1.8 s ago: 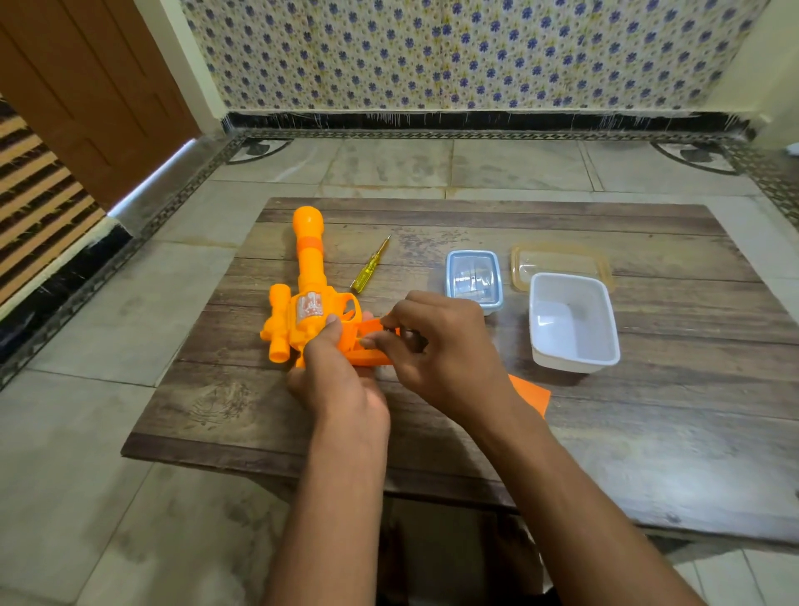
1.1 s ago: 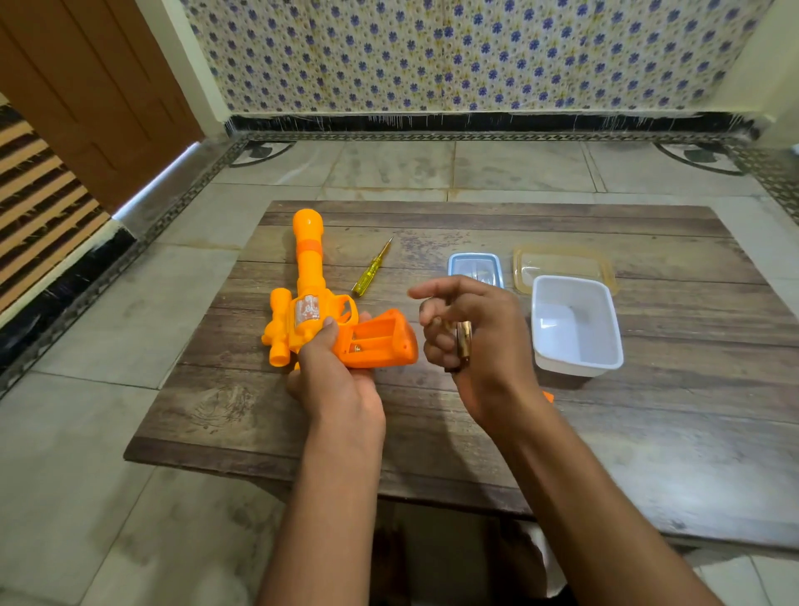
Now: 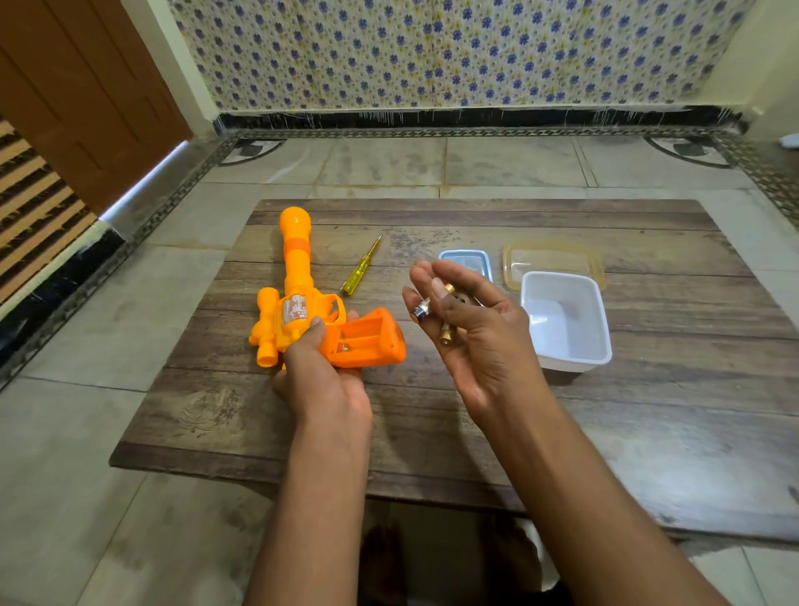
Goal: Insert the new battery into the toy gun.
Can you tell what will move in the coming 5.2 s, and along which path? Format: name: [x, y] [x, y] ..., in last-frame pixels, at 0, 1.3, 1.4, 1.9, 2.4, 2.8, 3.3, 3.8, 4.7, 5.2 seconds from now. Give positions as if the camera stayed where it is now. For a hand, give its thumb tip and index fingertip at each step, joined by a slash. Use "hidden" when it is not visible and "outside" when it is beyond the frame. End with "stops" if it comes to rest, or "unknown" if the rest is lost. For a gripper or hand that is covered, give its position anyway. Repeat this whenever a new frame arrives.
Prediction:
AA battery: [427, 306] [364, 337] [360, 340] [365, 334] [367, 332] [366, 333] [365, 335] [363, 337] [360, 348] [370, 345]
AA battery: [447, 327] hidden hidden hidden hidden [436, 299] [400, 318] [407, 336] [404, 323] [402, 316]
left hand: [327, 320]/[313, 313] [336, 313]/[320, 316] [336, 314]/[320, 316] [334, 310]/[319, 307] [333, 310]/[309, 312] [333, 313]/[309, 315] [330, 314]/[320, 312] [332, 313]/[329, 311] [329, 319]/[334, 314] [331, 319]/[314, 322]
right hand: [423, 293]/[426, 269] [393, 327]/[372, 311] [390, 334]/[367, 321] [406, 322]/[376, 295] [449, 297]/[421, 286] [407, 318]/[428, 276] [375, 332]/[380, 322] [381, 328]/[391, 340] [369, 350]/[391, 361] [405, 307]/[402, 280]

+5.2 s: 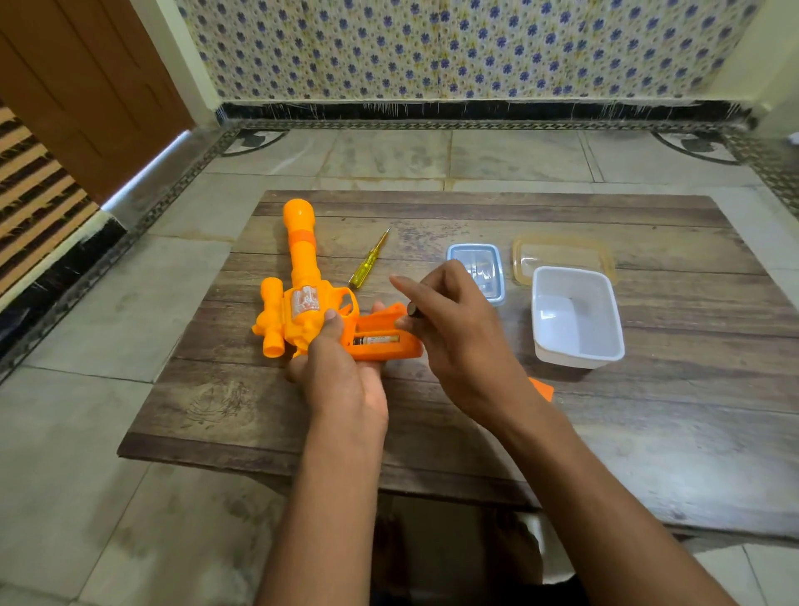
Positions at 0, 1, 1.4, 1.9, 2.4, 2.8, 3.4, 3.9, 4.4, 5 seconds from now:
orange toy gun: [307, 301] [317, 302] stops
AA battery: [378, 339] [387, 353] [384, 352] hidden hidden hidden [392, 348] stops
AA battery: [413, 310] [395, 323] [389, 327] [386, 332] [384, 336] [382, 339] [392, 338] stops
orange battery cover: [541, 390] [541, 390] [541, 390] [541, 390] [541, 390] [541, 390] [535, 402] [531, 412] [540, 419] [482, 360]
left hand: [340, 313]/[323, 315] [360, 321]/[334, 325] [363, 325]/[332, 330] [347, 314]/[329, 323] [343, 313]/[328, 324] [342, 311]/[324, 326] [376, 320]/[328, 325] [378, 320]/[336, 324] [379, 325]/[328, 330] [379, 326]/[328, 331]
right hand: [416, 301]/[413, 274] [403, 338]/[382, 314] [385, 332]/[375, 322] [386, 343]/[375, 335] [379, 344]/[376, 339] [390, 351]/[388, 349] [449, 354]/[442, 343] [529, 394]/[529, 390] [518, 396]/[546, 398] [486, 353]/[467, 336]

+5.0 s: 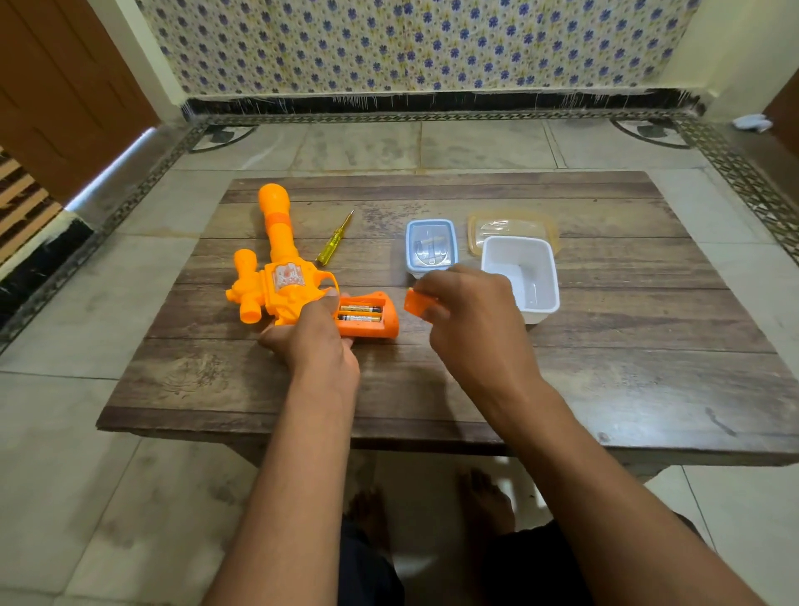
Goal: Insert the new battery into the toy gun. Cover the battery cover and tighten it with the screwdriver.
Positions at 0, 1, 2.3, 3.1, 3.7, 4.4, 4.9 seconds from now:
orange battery cover: [421, 302] [369, 310] [361, 318] [353, 308] [368, 294] [374, 299] [376, 300]
left hand: [343, 295]/[296, 303] [334, 290]/[296, 289] [320, 289]/[302, 297] [312, 290]/[294, 292] [360, 304]/[322, 287] [360, 302]/[311, 298] [360, 307]/[314, 301]
right hand: [437, 309]/[420, 295] [358, 325]/[360, 299] [350, 315]/[354, 317] [375, 306]/[356, 296] [375, 290]/[373, 267] [436, 347]/[445, 334] [445, 338]/[438, 328]

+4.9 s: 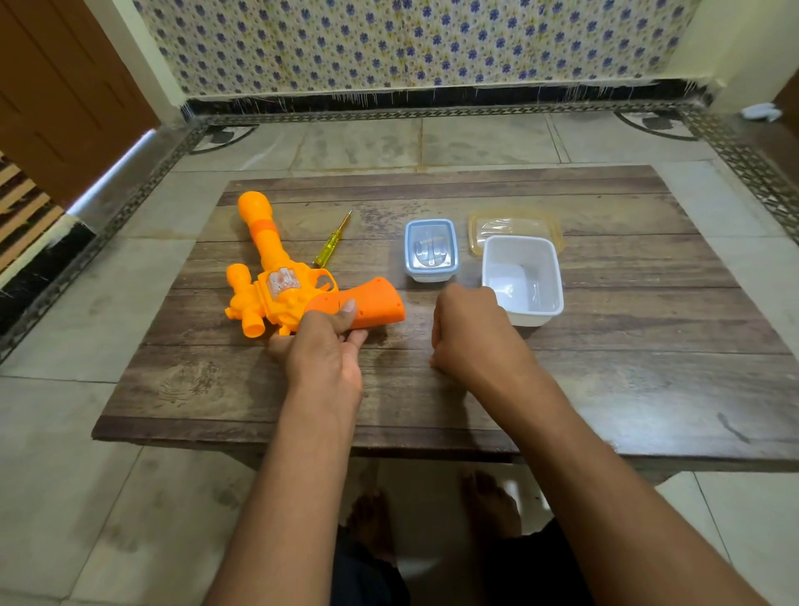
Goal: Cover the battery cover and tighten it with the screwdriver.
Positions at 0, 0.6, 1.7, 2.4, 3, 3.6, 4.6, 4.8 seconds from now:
orange toy gun: [283, 281] [283, 283] [278, 271] [277, 270] [278, 270] [275, 270] stops
orange battery cover: [375, 304] [373, 305] [364, 299] [361, 300] [359, 300] [357, 295] [352, 290] [351, 291]
left hand: [358, 311]/[311, 305] [356, 310]/[307, 303] [346, 287]/[307, 290] [344, 286]/[305, 289] [343, 287]/[307, 289] [340, 285]/[306, 289] [333, 285]/[299, 288] [334, 286]/[297, 289]
right hand: [446, 342]/[438, 332] [398, 307]/[402, 301] [365, 296]/[364, 284] [359, 297]/[362, 280] [353, 299]/[360, 278] [352, 299]/[365, 288] [363, 285]/[369, 297] [357, 291]/[370, 297]

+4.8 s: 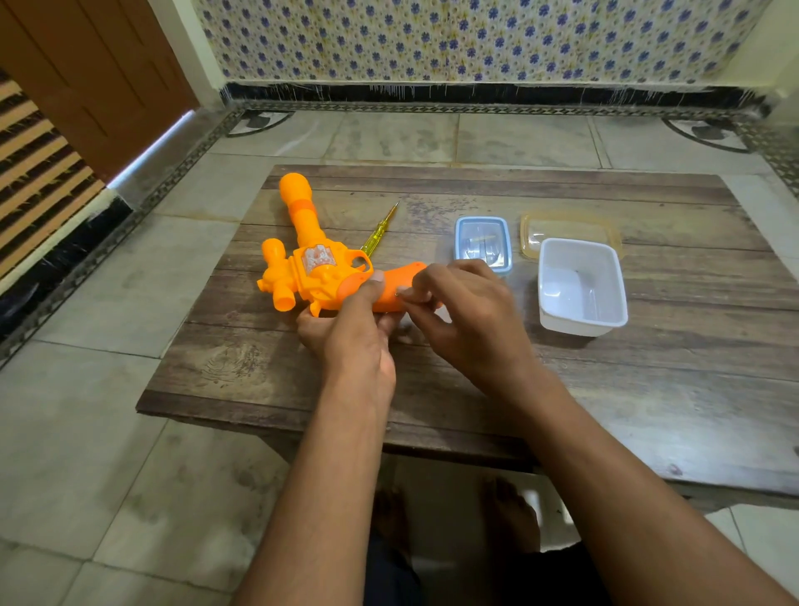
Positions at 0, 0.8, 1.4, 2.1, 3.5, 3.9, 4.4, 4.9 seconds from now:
orange battery cover: [399, 285] [408, 297] [390, 306] [390, 307] [414, 290] stops
yellow screwdriver: [380, 231] [380, 231] [380, 231] [389, 219] [442, 239] [446, 240] [445, 241] [433, 244]
small silver screw: hidden hidden [380, 310] [380, 313] [403, 293] stops
left hand: [385, 278]/[344, 279] [387, 284]/[336, 283] [364, 291]/[313, 287] [363, 289]/[306, 286] [393, 272]/[361, 267] [397, 271]/[358, 269] [396, 273]/[354, 272] [397, 276]/[362, 270]
right hand: [413, 286]/[426, 292] [398, 300]/[412, 285] [409, 238]/[385, 230] [371, 257]/[364, 253] [464, 224]/[468, 192] [468, 231]/[471, 195] [465, 241]/[465, 197] [435, 226]/[453, 207]

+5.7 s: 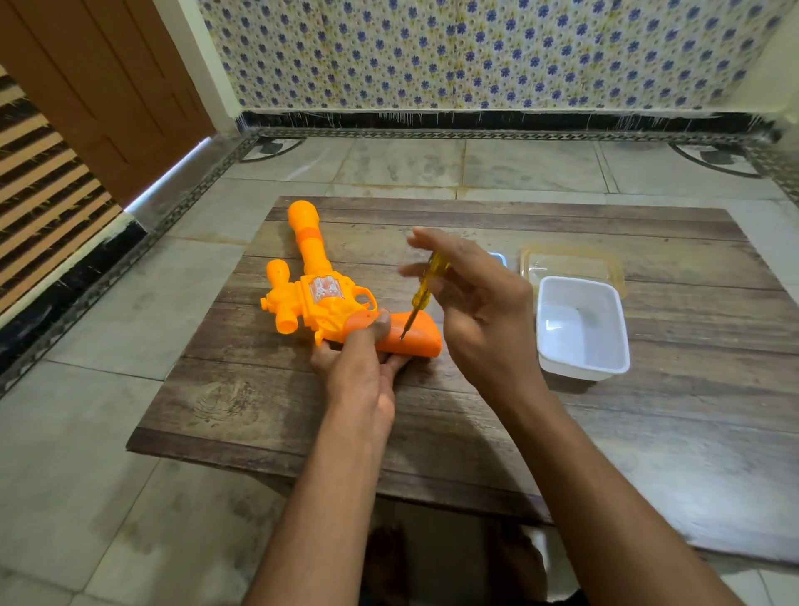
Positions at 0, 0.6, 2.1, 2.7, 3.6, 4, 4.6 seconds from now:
right hand: [445, 287]/[423, 235] [416, 275]/[418, 241] [418, 276]/[421, 238] [415, 276]/[418, 245] [421, 278]/[414, 246] [411, 280]/[414, 246] [432, 289]/[413, 247]

